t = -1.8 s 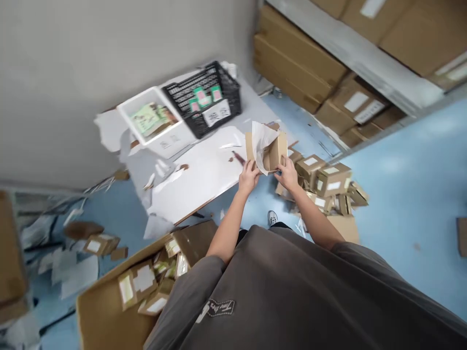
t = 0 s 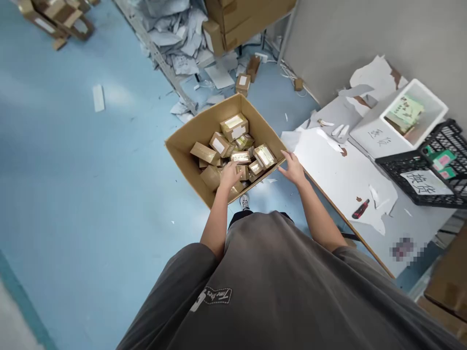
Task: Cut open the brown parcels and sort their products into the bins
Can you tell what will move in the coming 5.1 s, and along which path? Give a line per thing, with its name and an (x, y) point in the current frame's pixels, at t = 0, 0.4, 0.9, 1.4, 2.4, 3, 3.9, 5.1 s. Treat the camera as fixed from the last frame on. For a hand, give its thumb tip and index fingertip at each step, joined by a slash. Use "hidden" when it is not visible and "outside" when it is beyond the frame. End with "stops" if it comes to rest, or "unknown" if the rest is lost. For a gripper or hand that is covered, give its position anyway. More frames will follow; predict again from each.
small brown parcel with yellow tape: (264, 156) (264, 156) (263, 154) (261, 155) (300, 154) (341, 173) (354, 166) (356, 170)
left hand: (241, 171)/(241, 162) (243, 170)/(239, 161) (254, 158)/(251, 150) (256, 157)/(256, 146) (286, 159)/(294, 136) (328, 171)/(338, 158) (339, 170)/(345, 168) (347, 171)/(352, 165)
right hand: (279, 167)/(281, 151) (261, 156)/(265, 146) (255, 158)/(265, 149) (255, 163)/(258, 148) (306, 169)/(317, 145) (339, 187)/(350, 174) (347, 180)/(351, 174) (356, 181)/(361, 174)

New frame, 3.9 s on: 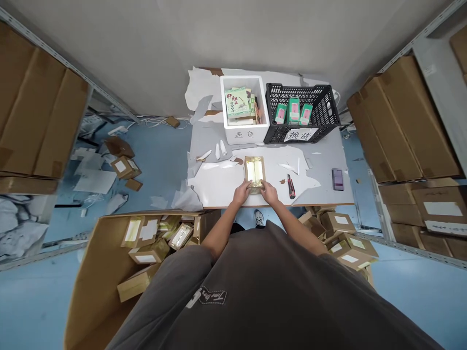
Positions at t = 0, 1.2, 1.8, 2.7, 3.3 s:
left hand: (249, 188)/(252, 180) (251, 188)/(251, 178) (252, 183)/(248, 170) unknown
right hand: (261, 189)/(260, 179) (265, 188)/(263, 176) (259, 179)/(261, 168) (258, 170)/(258, 161) (261, 187)/(263, 172)

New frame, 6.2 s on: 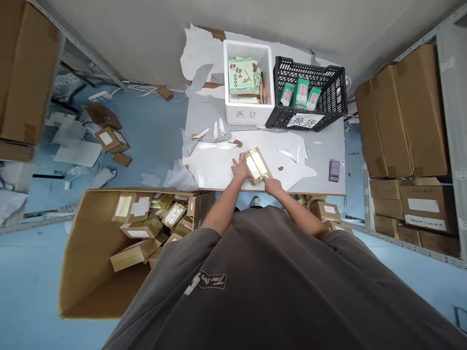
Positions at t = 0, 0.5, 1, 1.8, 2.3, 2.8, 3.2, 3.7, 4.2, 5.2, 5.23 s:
small brown parcel with yellow tape: (256, 165) (254, 165) (253, 165) (250, 174) (251, 176) (251, 177) (251, 176) stops
red and black utility knife: (266, 181) (273, 166) (273, 163) (279, 180) (282, 183) (278, 191) (288, 186) (280, 183) (277, 180) (296, 178) (293, 179)
left hand: (253, 180)/(248, 155) (252, 179)/(248, 159) (252, 180)/(257, 173) (254, 189)/(255, 178) (254, 191)/(255, 180) (254, 191)/(256, 180) (256, 179)/(258, 166) (257, 176)/(257, 168) stops
right hand: (268, 185)/(264, 181) (264, 169)/(271, 164) (262, 168)/(268, 162) (271, 179)/(270, 180) (273, 181)/(271, 184) (268, 188)/(265, 188) (282, 184)/(280, 188) (275, 185)/(273, 182) (275, 182)/(275, 179) (290, 177)/(290, 178) (285, 176)/(286, 178)

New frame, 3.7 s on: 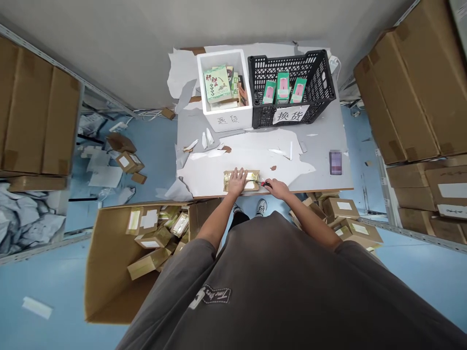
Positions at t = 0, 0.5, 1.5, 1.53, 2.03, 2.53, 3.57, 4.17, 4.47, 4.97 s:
small brown parcel with yellow tape: (242, 181) (242, 180) (243, 179) (243, 179) (243, 175) (241, 175) (227, 176) stops
red and black utility knife: (266, 185) (264, 181) (285, 177) (281, 178) (258, 158) (260, 184) hidden (252, 174) stops
left hand: (247, 179)/(247, 171) (249, 180)/(248, 172) (249, 178)/(248, 171) (249, 178)/(248, 171) (241, 178)/(236, 170) (241, 178)/(229, 168) (238, 187)/(237, 175) (240, 184)/(237, 172) stops
right hand: (265, 186)/(265, 183) (266, 184)/(266, 179) (280, 176)/(283, 177) (275, 176)/(279, 178) (249, 165)/(259, 159) (252, 186)/(260, 184) unknown

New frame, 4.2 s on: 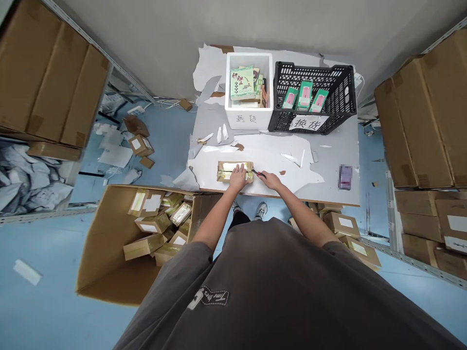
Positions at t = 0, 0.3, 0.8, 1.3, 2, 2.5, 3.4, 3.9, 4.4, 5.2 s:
small brown parcel with yellow tape: (235, 172) (235, 172) (235, 172) (235, 171) (236, 172) (237, 173) (248, 175) (250, 172) (246, 175) (245, 172)
red and black utility knife: (260, 175) (258, 172) (260, 175) (264, 181) (260, 174) (275, 162) (266, 157) (271, 175) (262, 176) (256, 172)
left hand: (247, 183)/(246, 170) (248, 183)/(246, 168) (247, 184)/(247, 168) (245, 174)/(245, 163) (244, 173)/(245, 165) (244, 171)/(246, 166) (252, 186)/(244, 171) (255, 182)/(245, 165) (238, 178)/(239, 176) (238, 174)/(241, 178)
right hand: (259, 176)/(261, 178) (257, 173)/(259, 174) (256, 178)/(261, 180) (261, 181)/(264, 185) (259, 175)/(260, 173) (275, 166)/(278, 164) (256, 161)/(264, 159) (262, 175)/(270, 176) (251, 178)/(260, 176) (247, 171)/(251, 171)

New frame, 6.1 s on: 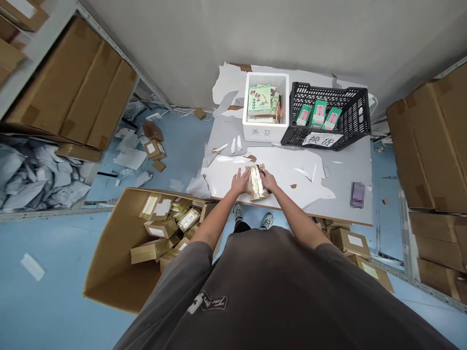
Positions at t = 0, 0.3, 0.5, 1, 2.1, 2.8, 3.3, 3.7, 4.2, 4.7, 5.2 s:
red and black utility knife: (263, 173) (262, 174) (262, 174) (268, 185) (275, 180) (279, 175) (276, 187) (275, 187) (275, 190) (282, 197) (283, 199)
left hand: (257, 195)/(252, 171) (263, 191)/(254, 170) (264, 190)/(255, 170) (265, 191)/(255, 170) (264, 198)/(268, 188) (264, 194)/(265, 182) (257, 194)/(262, 184) (259, 194)/(262, 184) (258, 195)/(263, 186) (258, 194)/(263, 185) (262, 186)/(265, 172)
right hand: (259, 174)/(260, 177) (257, 174)/(260, 174) (258, 175)/(261, 175) (261, 185)/(266, 183) (269, 187)/(274, 181) (276, 173)/(276, 175) (274, 188)/(274, 188) (274, 188)/(274, 187) (273, 190)/(274, 188) (271, 191)/(274, 195) (279, 197)/(279, 199)

